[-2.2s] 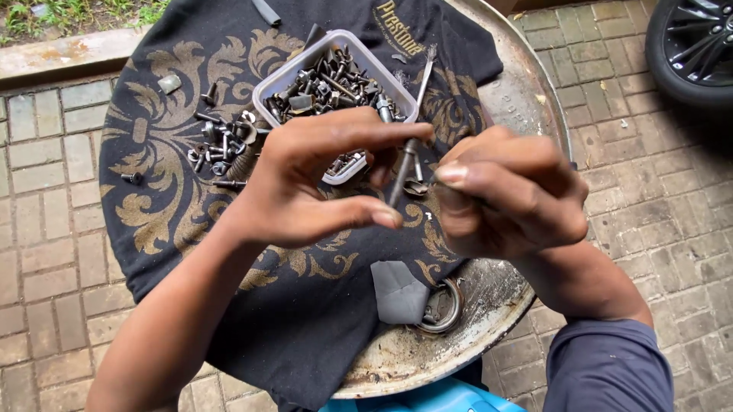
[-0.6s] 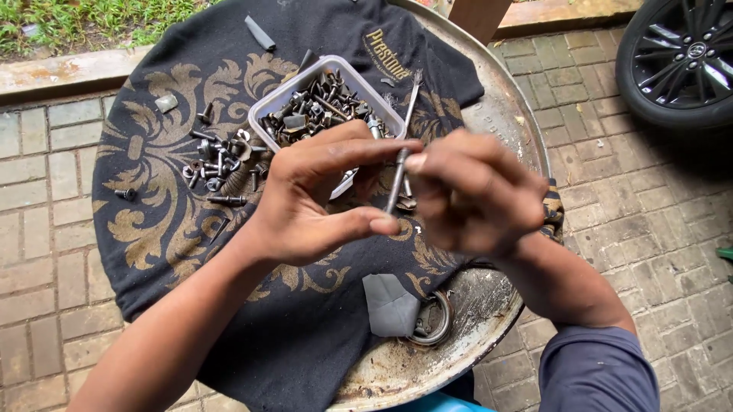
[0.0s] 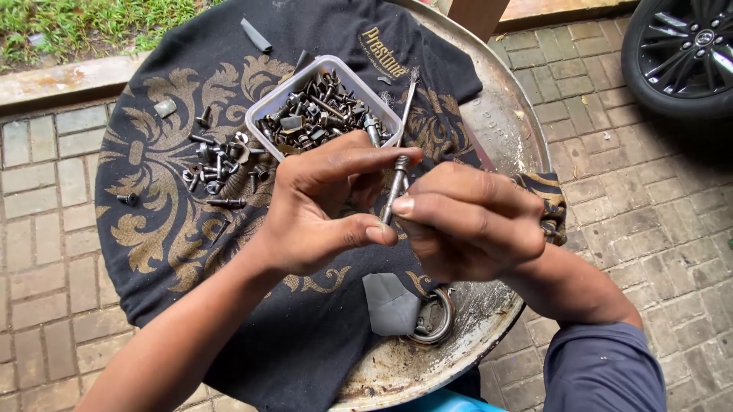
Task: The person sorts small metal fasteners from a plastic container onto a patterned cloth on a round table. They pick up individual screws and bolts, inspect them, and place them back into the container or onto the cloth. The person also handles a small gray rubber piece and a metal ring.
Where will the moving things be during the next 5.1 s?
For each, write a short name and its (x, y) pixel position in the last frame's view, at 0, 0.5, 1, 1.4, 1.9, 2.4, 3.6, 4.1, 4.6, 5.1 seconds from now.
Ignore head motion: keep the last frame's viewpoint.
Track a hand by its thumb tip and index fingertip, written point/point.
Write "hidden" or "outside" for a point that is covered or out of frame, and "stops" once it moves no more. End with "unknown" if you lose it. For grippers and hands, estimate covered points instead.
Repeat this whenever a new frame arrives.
long dark metal bolt: (394, 190) (393, 179) (396, 181) (395, 180) (394, 178) (394, 178) (403, 195) (403, 196) (404, 201) (396, 195)
left hand: (390, 235)/(407, 146) (394, 228)/(407, 140) (399, 231)/(406, 139) (399, 227)/(405, 138) (397, 224)/(407, 138) (394, 227)/(406, 140) (399, 248)/(413, 151) (399, 251)/(412, 155) (401, 254)/(410, 150) (394, 247)/(405, 148)
right hand: (421, 199)/(408, 190) (418, 193)/(408, 185) (420, 178)/(416, 171) (417, 191)/(412, 179) (414, 188)/(410, 180) (412, 189)/(409, 183) (423, 197)/(429, 186) (426, 194)/(422, 185) (423, 214)/(418, 195) (420, 221)/(412, 198)

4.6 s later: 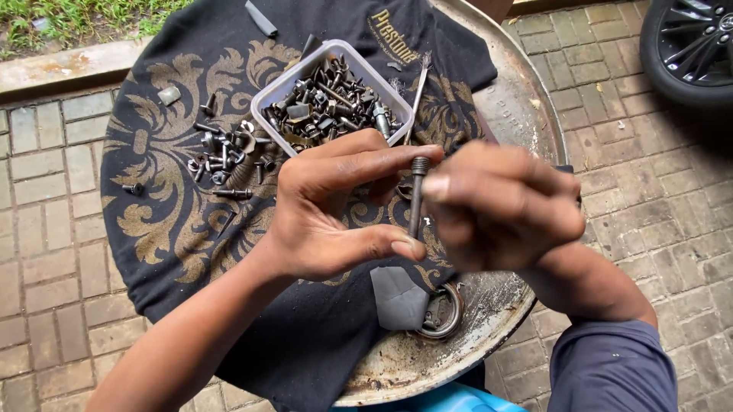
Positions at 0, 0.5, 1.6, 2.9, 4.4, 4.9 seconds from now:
long dark metal bolt: (416, 198) (408, 191) (404, 180) (402, 174) (368, 150) (387, 169)
left hand: (413, 253)/(423, 144) (405, 246)/(418, 141) (402, 235)/(414, 135) (398, 227)/(413, 131) (346, 180)/(400, 117) (381, 211)/(413, 137)
right hand: (435, 210)/(431, 191) (432, 218)/(424, 194) (424, 178)/(419, 167) (427, 181)/(415, 168) (424, 173)/(420, 160) (425, 174)/(420, 154)

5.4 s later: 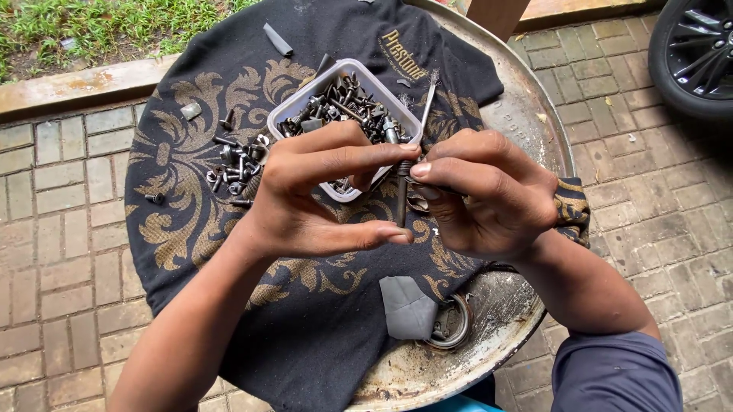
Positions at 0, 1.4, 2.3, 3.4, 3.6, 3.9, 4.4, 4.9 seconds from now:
long dark metal bolt: (402, 195) (291, 118) hidden hidden hidden hidden (251, 149) (251, 149)
small folded gray sandpaper piece: (424, 182) (397, 167) (384, 165) (362, 203) stops
small round-headed metal fastener: hidden hidden hidden hidden hidden (336, 133) (368, 169) (371, 162)
left hand: (404, 239)/(408, 146) (315, 133)/(275, 123) (331, 142)/(352, 123) (349, 149)/(336, 147) (346, 144)/(334, 148) (339, 138)/(338, 139) (365, 158)/(365, 162) (363, 160)/(371, 163)
right hand: (430, 185)/(422, 171) (389, 166)/(388, 158) (376, 162)/(376, 159) (378, 211)/(367, 193) (378, 190)/(371, 174) (374, 175)/(369, 161) (365, 171)/(370, 157) (372, 166)/(374, 153)

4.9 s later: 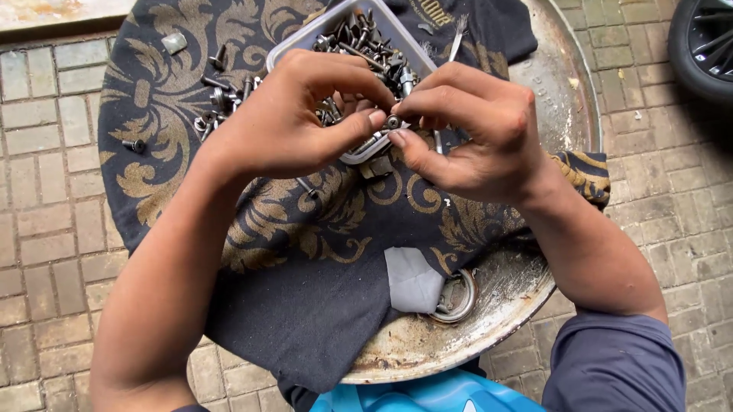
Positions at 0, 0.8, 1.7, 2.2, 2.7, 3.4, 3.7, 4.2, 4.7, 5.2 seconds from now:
small folded gray sandpaper piece: (376, 167) hidden (400, 189) (403, 192) (387, 190) (384, 201) (383, 205) (391, 194) (384, 203) hidden
small round-headed metal fastener: (393, 122) (424, 173) hidden hidden (417, 175) (410, 181) (408, 183) (404, 187) hidden hidden
left hand: (384, 118)/(392, 123) (365, 179)/(367, 191) (373, 213)/(381, 180) (373, 198)/(393, 182) (345, 202)/(367, 186) (383, 209)/(359, 211) (374, 198)/(349, 196) (377, 208)/(368, 190) (373, 215)/(370, 184) (364, 202)/(356, 194)
right hand: (394, 126)/(397, 111) (427, 187)/(424, 182) (416, 195)/(414, 184) (420, 183)/(409, 177) (405, 196)/(417, 190) (395, 185)/(399, 178) (389, 183)/(386, 174) (417, 180)/(409, 176) (411, 199)/(404, 195) (400, 198)/(396, 202)

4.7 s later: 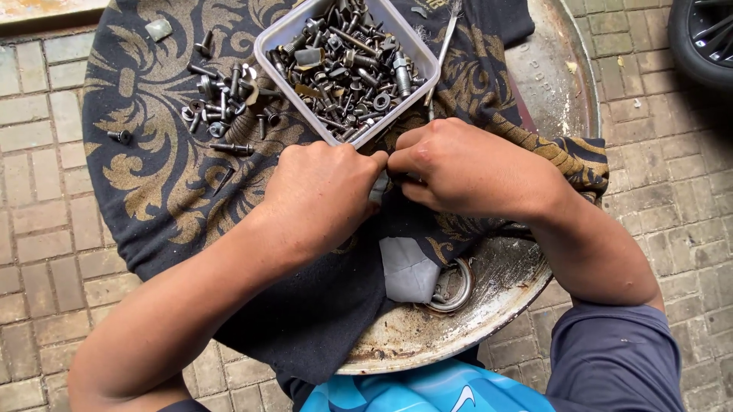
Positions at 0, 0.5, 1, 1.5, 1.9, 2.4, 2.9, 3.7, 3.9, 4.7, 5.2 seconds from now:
left hand: (368, 200)/(364, 169) (358, 187)/(351, 179) (347, 164)/(349, 174) (348, 166)/(350, 167) (351, 188)/(347, 167) (356, 198)/(357, 172) stops
right hand: (407, 184)/(400, 180) (395, 183)/(392, 188) (398, 179)/(393, 188) (399, 184)/(391, 193) (398, 188)/(387, 190) (393, 197)/(389, 191) (391, 196)/(383, 193) (393, 195)/(387, 183) (398, 192)/(390, 178) (392, 200)/(385, 187) (390, 200)/(383, 192)

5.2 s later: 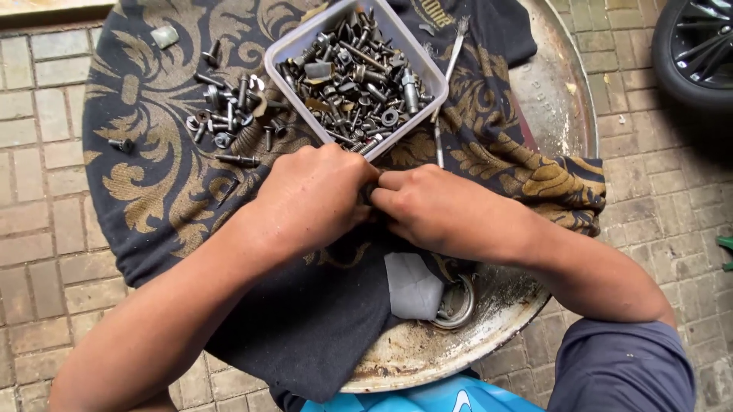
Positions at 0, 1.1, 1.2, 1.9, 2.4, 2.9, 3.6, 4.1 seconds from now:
small round-headed metal fastener: hidden hidden hidden hidden hidden (395, 182) (408, 175) (396, 188)
left hand: (363, 212)/(359, 188) (360, 212)/(362, 189) (360, 211)/(362, 187) (364, 214)/(362, 189) (364, 214)/(361, 189) (374, 219)/(378, 184) (380, 216)/(384, 179) (377, 216)/(378, 181)
right hand: (396, 215)/(390, 207) (393, 218)/(388, 207) (396, 216)/(391, 204) (396, 221)/(393, 208) (395, 219)/(390, 206) (402, 189)/(386, 171) (418, 180)/(404, 156) (406, 184)/(385, 182)

